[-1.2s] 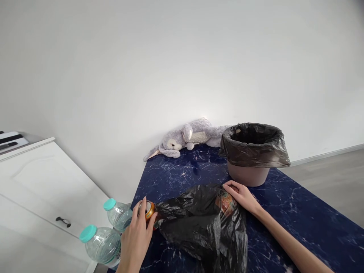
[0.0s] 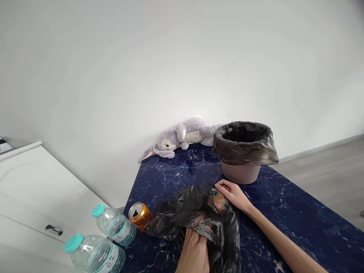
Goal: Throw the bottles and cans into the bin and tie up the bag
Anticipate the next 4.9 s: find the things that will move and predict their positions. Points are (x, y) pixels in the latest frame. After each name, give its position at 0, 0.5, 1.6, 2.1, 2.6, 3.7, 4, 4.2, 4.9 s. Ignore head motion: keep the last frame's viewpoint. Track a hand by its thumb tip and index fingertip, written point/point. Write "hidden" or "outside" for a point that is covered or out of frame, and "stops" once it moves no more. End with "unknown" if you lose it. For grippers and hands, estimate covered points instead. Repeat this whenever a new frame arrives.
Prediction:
orange soda can: (218, 202) (219, 204) (217, 216) hidden hidden (126, 252) stops
black plastic bag: (199, 220) (201, 220) (196, 227) (214, 219) (213, 220) (211, 225) (213, 230) (221, 234) (228, 236)
left hand: (203, 246)/(212, 221) (230, 214)/(219, 191) (213, 235)/(211, 223) unknown
right hand: (216, 185)/(217, 190) (213, 189)/(213, 194) (215, 189)/(217, 197) (232, 175)/(228, 174) (230, 177)/(227, 174) (229, 178)/(225, 176) (231, 195)/(233, 182) (254, 228)/(248, 194) (302, 218)/(282, 205)

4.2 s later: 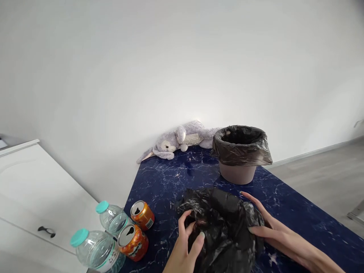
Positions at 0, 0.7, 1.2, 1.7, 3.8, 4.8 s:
black plastic bag: (221, 229) (227, 231) (227, 236) (229, 235) (214, 242) (211, 230)
left hand: (198, 229)/(189, 210) (185, 226)/(174, 214) (180, 222)/(170, 211) (197, 240)/(203, 226) (170, 220)/(170, 204) (212, 232)/(211, 208)
right hand: (251, 222)/(244, 192) (293, 212)/(276, 202) (268, 230)/(262, 211) (273, 235)/(261, 209) (257, 251)/(251, 251) (218, 236)/(213, 211)

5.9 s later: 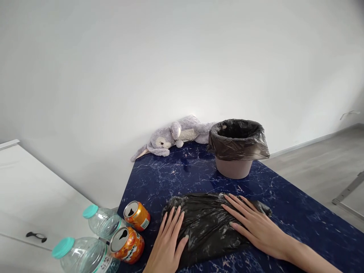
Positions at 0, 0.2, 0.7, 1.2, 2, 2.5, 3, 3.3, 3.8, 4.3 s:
black plastic bag: (209, 226) (208, 225) (211, 222) (223, 214) (245, 219) (253, 219) (282, 201) (282, 200) stops
left hand: (183, 235)/(185, 212) (178, 238)/(179, 215) (162, 255)/(171, 238) (198, 246)/(199, 231) (248, 239)/(257, 213) (196, 211)/(201, 216) (198, 212)/(203, 218) (196, 211)/(201, 216) (197, 210)/(200, 221) (196, 209)/(201, 221)
right hand: (232, 224)/(222, 204) (231, 227)/(221, 201) (184, 252)/(183, 258) (232, 224)/(238, 229) (239, 221)/(230, 201) (233, 220)/(229, 197) (262, 202)/(255, 185) (271, 195)/(260, 183) (206, 191)/(205, 200) (207, 191)/(207, 200)

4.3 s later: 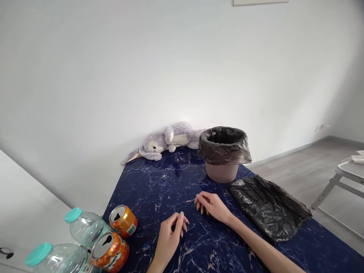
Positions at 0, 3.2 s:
left hand: (185, 213)/(189, 225) (177, 210)/(181, 224)

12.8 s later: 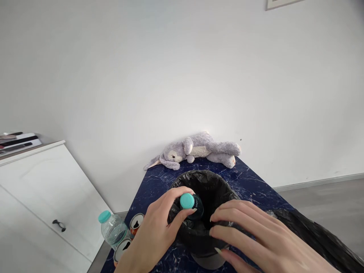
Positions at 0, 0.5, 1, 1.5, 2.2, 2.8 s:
clear plastic bottle with teal cap: (192, 206) (188, 223) (188, 223) (188, 223) (188, 223) hidden
clear plastic bottle with teal cap: (115, 231) (115, 231) (115, 231) (114, 233) (140, 225) (196, 207)
left hand: (192, 208)/(193, 190) (187, 210)/(189, 199) (128, 196)/(125, 188) (107, 216)/(106, 211) unknown
right hand: (222, 242)/(211, 233) (225, 253)/(214, 222) (228, 259)/(213, 223) (230, 262)/(213, 224) (228, 259)/(211, 223) (230, 258)/(213, 224)

